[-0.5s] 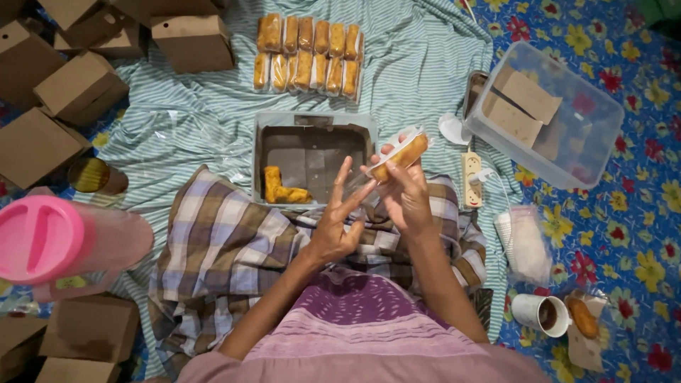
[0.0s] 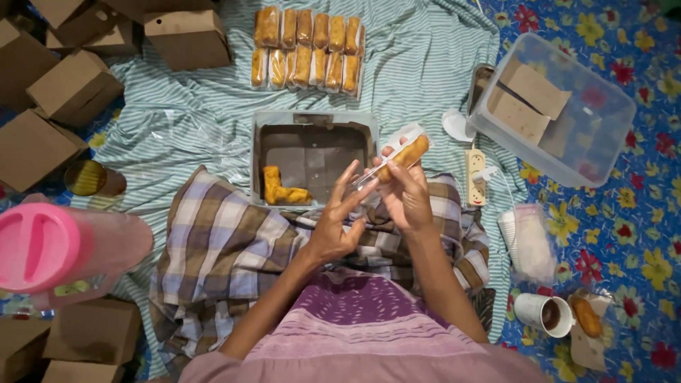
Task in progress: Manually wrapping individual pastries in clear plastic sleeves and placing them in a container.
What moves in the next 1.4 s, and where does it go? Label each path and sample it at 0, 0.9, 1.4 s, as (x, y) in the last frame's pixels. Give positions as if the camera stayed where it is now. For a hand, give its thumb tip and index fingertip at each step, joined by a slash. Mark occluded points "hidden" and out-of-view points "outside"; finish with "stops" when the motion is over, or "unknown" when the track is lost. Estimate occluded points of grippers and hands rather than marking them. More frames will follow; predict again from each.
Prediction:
golden pastry in clear plastic sleeve: (402, 157) (382, 192) (368, 211)
left hand: (363, 219)/(377, 184) (342, 192)/(349, 181) (359, 190)/(359, 179)
right hand: (390, 163)/(401, 140) (370, 212)/(373, 167) (356, 235)/(354, 182)

